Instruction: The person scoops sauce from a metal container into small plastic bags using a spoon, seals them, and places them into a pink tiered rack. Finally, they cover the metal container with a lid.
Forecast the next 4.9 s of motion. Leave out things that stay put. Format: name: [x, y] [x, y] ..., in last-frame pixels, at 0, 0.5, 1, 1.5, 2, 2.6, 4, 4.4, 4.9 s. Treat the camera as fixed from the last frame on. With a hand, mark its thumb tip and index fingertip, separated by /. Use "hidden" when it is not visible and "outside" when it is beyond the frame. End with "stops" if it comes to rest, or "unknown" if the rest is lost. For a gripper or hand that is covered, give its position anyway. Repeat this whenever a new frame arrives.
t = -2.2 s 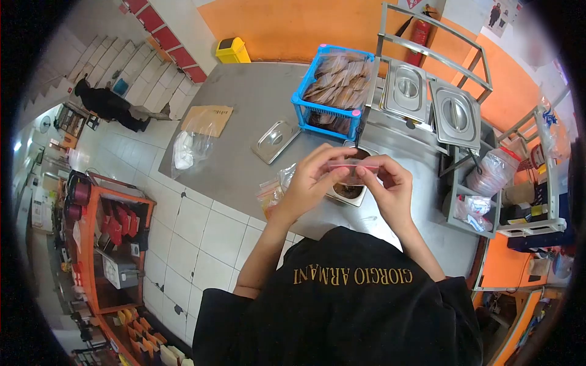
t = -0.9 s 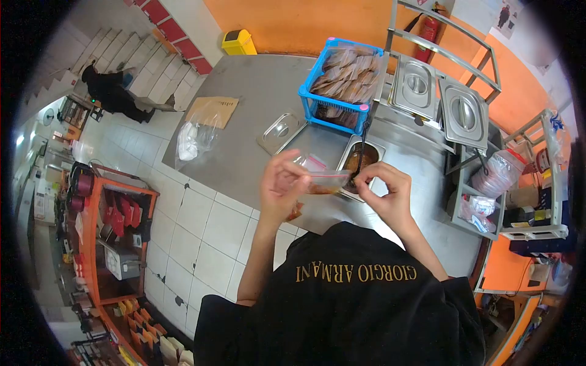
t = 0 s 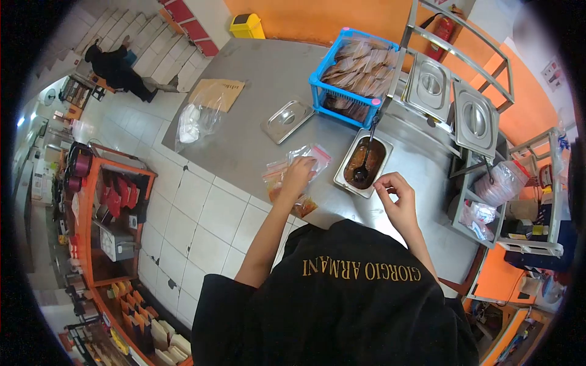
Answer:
black long-handled spoon: [366, 156] [366, 156] [366, 156] [366, 156] [366, 156] [366, 156] [363, 167] [381, 176] [386, 174]
small clear zip bag: hidden [312, 161] [350, 175] [355, 175] [354, 181] [360, 174] [331, 193] [334, 193] [322, 187]
left hand: [313, 168]/[313, 159] [310, 158]/[312, 158] [339, 175]/[336, 168] [349, 186]/[350, 184] [348, 181]/[343, 181] [342, 168]/[334, 152] [329, 174]/[335, 173] [331, 173]/[338, 170] [324, 169]/[330, 166]
right hand: [377, 184]/[377, 183] [358, 182]/[356, 175] [357, 184]/[362, 185] [355, 189]/[358, 191] [358, 184]/[361, 187] [381, 182]/[380, 169] [367, 173]/[369, 171] [391, 166]/[388, 171] [401, 167]/[397, 170]

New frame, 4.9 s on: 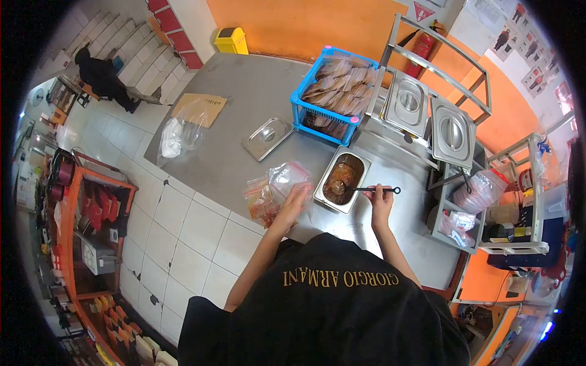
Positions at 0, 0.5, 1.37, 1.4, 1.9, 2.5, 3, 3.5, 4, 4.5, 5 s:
black long-handled spoon: [364, 189] [362, 192] [374, 189] [375, 188] [380, 178] [373, 179] [379, 176] [383, 175] [351, 176] stops
small clear zip bag: [302, 203] [308, 206] [314, 187] [314, 187] [335, 179] [342, 173] [338, 170] [335, 166] [303, 171] [340, 188] [356, 184]
left hand: [304, 186]/[309, 183] [310, 189]/[315, 186] [323, 190]/[318, 165] [324, 190]/[320, 165] [337, 188]/[347, 163] [348, 181]/[350, 158] [347, 174]/[348, 154] [342, 168]/[341, 151] [279, 149]/[300, 141] [348, 184]/[356, 159] [336, 164]/[337, 146]
right hand: [379, 182]/[375, 185] [373, 184]/[369, 187] [392, 182]/[388, 184] [393, 180]/[389, 183] [394, 167]/[392, 169] [372, 171]/[372, 172] [381, 173]/[383, 173] [391, 171]/[391, 170] [372, 178]/[385, 166] [350, 197]/[353, 186] [387, 206]/[395, 198]

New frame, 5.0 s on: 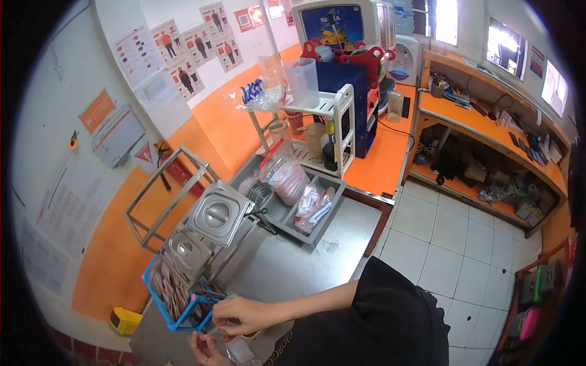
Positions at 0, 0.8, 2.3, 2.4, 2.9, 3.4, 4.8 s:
small clear zip bag: [216, 335] [218, 339] [269, 363] stops
left hand: [205, 338]/[194, 332] [219, 340]/[202, 332] [239, 348]/[233, 344] [235, 348]/[232, 346] [225, 352]/[221, 354] [238, 347]/[236, 344] [232, 349]/[231, 350]
right hand: [225, 329]/[222, 321] [228, 339]/[224, 332] [263, 346]/[256, 345] [261, 344]/[255, 343] [240, 344]/[240, 342] [240, 345]/[241, 341] [236, 347]/[237, 343]

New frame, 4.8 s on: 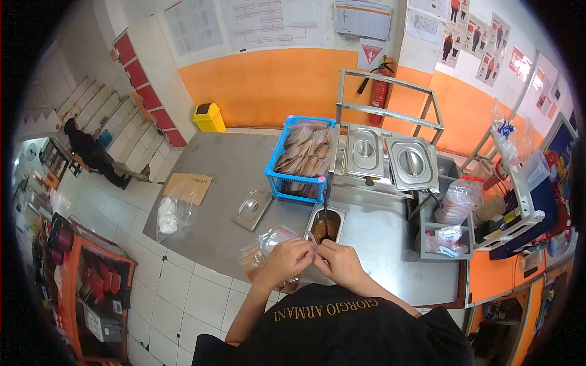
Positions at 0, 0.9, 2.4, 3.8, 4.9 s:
black long-handled spoon: [326, 222] [326, 222] [317, 235] [338, 238] [354, 209]
small clear zip bag: [312, 242] [319, 241] [288, 250] [295, 262] [308, 234]
left hand: [312, 252]/[306, 250] [307, 238]/[299, 223] [296, 250]/[287, 238] [300, 251]/[301, 247] [318, 235]/[309, 216]
right hand: [315, 255]/[319, 253] [333, 241]/[338, 230] [320, 229]/[322, 227] [345, 231]/[339, 233] [372, 198]/[364, 199]

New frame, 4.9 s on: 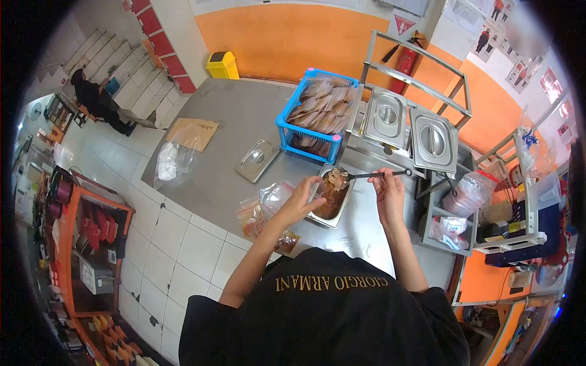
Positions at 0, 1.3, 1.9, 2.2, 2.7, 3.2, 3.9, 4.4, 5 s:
black long-handled spoon: [369, 176] [365, 172] [364, 177] [363, 182] [372, 169] [340, 195] [338, 175] stops
small clear zip bag: [314, 194] [322, 182] [322, 183] [321, 183] [319, 184] [308, 193] [327, 202] [331, 204] [292, 196]
left hand: [324, 198]/[318, 175] [327, 187]/[321, 163] [329, 187]/[323, 163] [327, 188]/[323, 167] [325, 188]/[323, 168] [282, 161]/[312, 149] [315, 190]/[314, 163] [323, 197]/[324, 172] [281, 185]/[280, 173]
right hand: [389, 167]/[380, 168] [376, 167]/[368, 166] [376, 177]/[366, 176] [375, 182]/[366, 180] [396, 168]/[385, 165] [345, 191]/[353, 171] [341, 197]/[347, 194] [333, 199]/[338, 195] [322, 208]/[328, 190]

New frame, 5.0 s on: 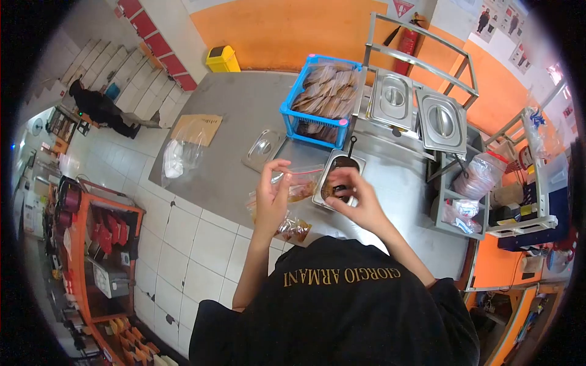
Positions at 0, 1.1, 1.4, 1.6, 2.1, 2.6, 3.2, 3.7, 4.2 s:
small clear zip bag: [301, 184] [295, 227] [295, 227] [295, 227] [295, 227] [295, 227] [295, 227] hidden hidden
small clear zip bag: hidden hidden hidden hidden [314, 184] [323, 179] [315, 188] [320, 194] [318, 196]
left hand: [289, 173]/[287, 161] [290, 188]/[289, 182] [290, 177]/[290, 179] [289, 177]/[286, 177] [291, 178]/[293, 182] [286, 171]/[285, 175] [313, 191]/[314, 186] [317, 197]/[316, 191] [315, 201]/[313, 197]
right hand: [332, 194]/[337, 176] [358, 229]/[361, 226] [347, 215]/[343, 205] [327, 201]/[324, 192] [317, 182]/[316, 181] [323, 180]/[327, 180] [314, 196]/[320, 193] [317, 194]/[320, 193] [319, 201]/[320, 199]

